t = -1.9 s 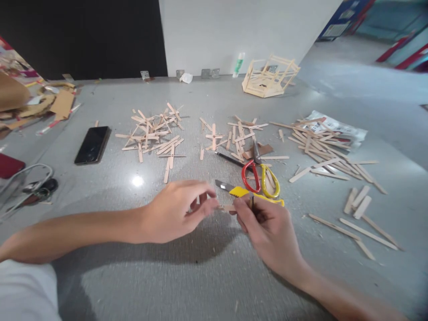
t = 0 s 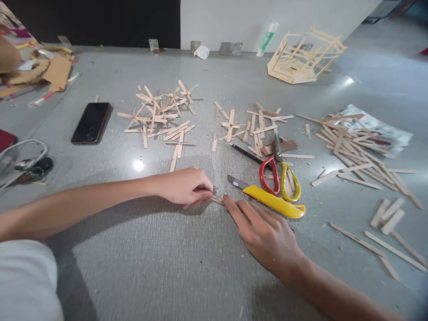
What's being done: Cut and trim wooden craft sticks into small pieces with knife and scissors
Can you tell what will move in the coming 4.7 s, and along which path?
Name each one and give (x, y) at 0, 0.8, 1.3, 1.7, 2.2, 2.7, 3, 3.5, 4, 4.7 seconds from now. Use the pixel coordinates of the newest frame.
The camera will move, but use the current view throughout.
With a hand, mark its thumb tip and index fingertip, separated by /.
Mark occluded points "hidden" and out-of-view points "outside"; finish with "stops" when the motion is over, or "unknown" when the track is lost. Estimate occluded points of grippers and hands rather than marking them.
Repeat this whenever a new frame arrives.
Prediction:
right hand: (245, 210)/(226, 199) (242, 209)/(227, 200) (241, 209)/(226, 198) (242, 209)/(229, 200) (238, 208)/(226, 200) (235, 207)/(230, 201) stops

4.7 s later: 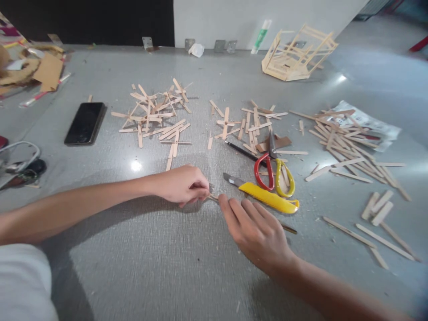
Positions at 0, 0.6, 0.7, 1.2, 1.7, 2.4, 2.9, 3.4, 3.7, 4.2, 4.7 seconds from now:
notched wooden craft stick: (213, 198) (214, 197) (213, 197) (213, 197) (213, 197) (213, 196) (233, 196) (238, 209) (236, 215) (225, 222) (222, 227)
slim metal craft knife: (257, 214) (261, 217) (260, 217) (259, 214) (258, 216) (261, 215) (285, 222) (268, 232) (268, 238) (268, 252) (260, 259)
left hand: (209, 196)/(197, 206) (209, 195)/(196, 205) (208, 196)/(196, 205) (209, 194)/(197, 206) (207, 194)/(196, 205) (209, 195)/(196, 205) (225, 195)/(232, 196) (229, 210)/(238, 213) (227, 216)/(232, 222) (224, 217)/(227, 226) (218, 221)/(213, 226)
right hand: (229, 203)/(224, 197) (229, 203)/(226, 197) (229, 204)/(226, 197) (229, 203)/(224, 197) (228, 204)/(223, 197) (231, 203)/(223, 197) (247, 201)/(243, 198) (258, 223)/(249, 216) (257, 224)/(245, 220) (253, 229)/(242, 225) (248, 234)/(238, 228)

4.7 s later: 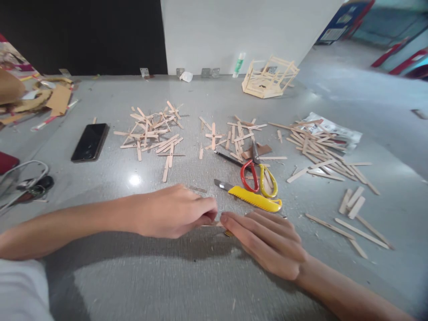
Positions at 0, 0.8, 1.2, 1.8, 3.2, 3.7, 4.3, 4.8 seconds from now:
notched wooden craft stick: (212, 225) (211, 189) (206, 162) (214, 168) (218, 183) (219, 183) (214, 189) (215, 194)
slim metal craft knife: (229, 233) (230, 207) (225, 208) stops
left hand: (208, 220)/(205, 224) (205, 189)/(199, 200) (197, 167)/(199, 173) (204, 176)/(206, 182) (200, 207)/(223, 186) (201, 207)/(221, 187) (221, 193)/(221, 194) (221, 199)/(227, 200)
right hand: (233, 229)/(226, 224) (224, 208)/(219, 194) (215, 162)/(205, 159) (211, 171)/(211, 181) (228, 208)/(226, 214) (228, 208)/(228, 215) (236, 201)/(230, 208) (235, 202)/(232, 211)

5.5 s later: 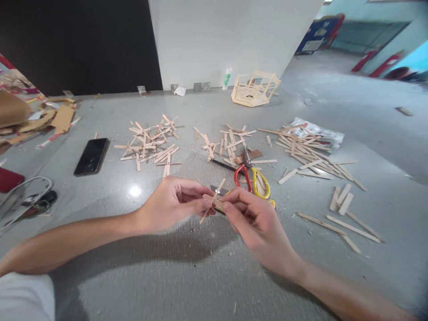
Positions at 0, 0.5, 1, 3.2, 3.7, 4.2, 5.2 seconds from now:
notched wooden craft stick: (213, 201) (211, 204) (210, 210) (211, 205) stops
short wooden craft stick: (217, 203) (210, 203) (206, 205) hidden hidden hidden hidden
left hand: (215, 203)/(219, 205) (216, 208)/(215, 213) (213, 208)/(213, 211) (165, 166)/(171, 168) (170, 174)/(168, 173) (166, 170)/(164, 172) (153, 164)/(156, 168)

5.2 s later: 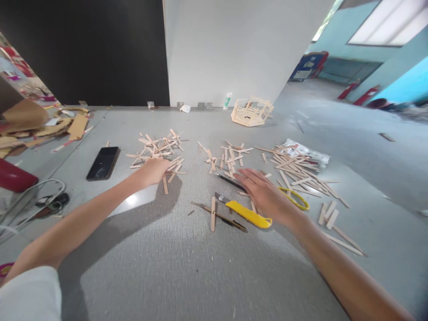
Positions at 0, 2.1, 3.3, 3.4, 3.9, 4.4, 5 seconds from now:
slim black tool: (231, 181) (232, 204) stops
flat wooden stick piece: hidden hidden hidden hidden hidden (238, 154) (248, 174)
left hand: (160, 173)/(163, 177) (166, 159)/(170, 160) (174, 164)/(177, 166) stops
right hand: (247, 186)/(232, 177) (245, 189)/(243, 192) (246, 182)/(242, 186) (248, 173)/(238, 171) (243, 164)/(245, 164) (228, 157)/(232, 157) (220, 187)/(227, 194)

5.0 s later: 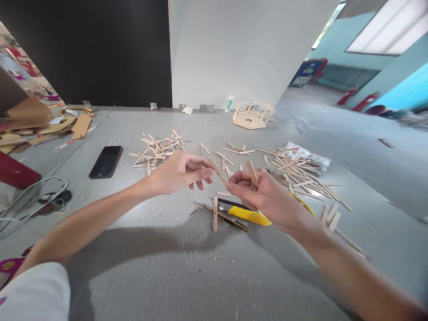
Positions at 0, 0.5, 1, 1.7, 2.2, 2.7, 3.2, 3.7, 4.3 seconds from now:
thin wooden stick piece: (220, 176) (212, 198) (211, 211) (210, 207) hidden hidden hidden hidden hidden
flat wooden stick piece: (252, 173) (239, 193) (233, 203) (235, 203) (243, 186) (248, 185) (247, 186) (247, 187) (242, 186)
left hand: (213, 171)/(215, 174) (217, 191)/(210, 201) (216, 207)/(205, 216) (206, 207)/(197, 214) (173, 154)/(172, 156) (169, 171)/(169, 167) (167, 167)/(165, 167) (157, 153)/(159, 151) (162, 157)/(161, 154)
right hand: (224, 186)/(231, 193) (211, 197)/(213, 208) (211, 213)/(211, 218) (218, 213)/(221, 218) (235, 188)/(238, 195) (245, 187)/(242, 185) (244, 187)/(242, 188) (244, 188)/(243, 189) (235, 187)/(235, 188)

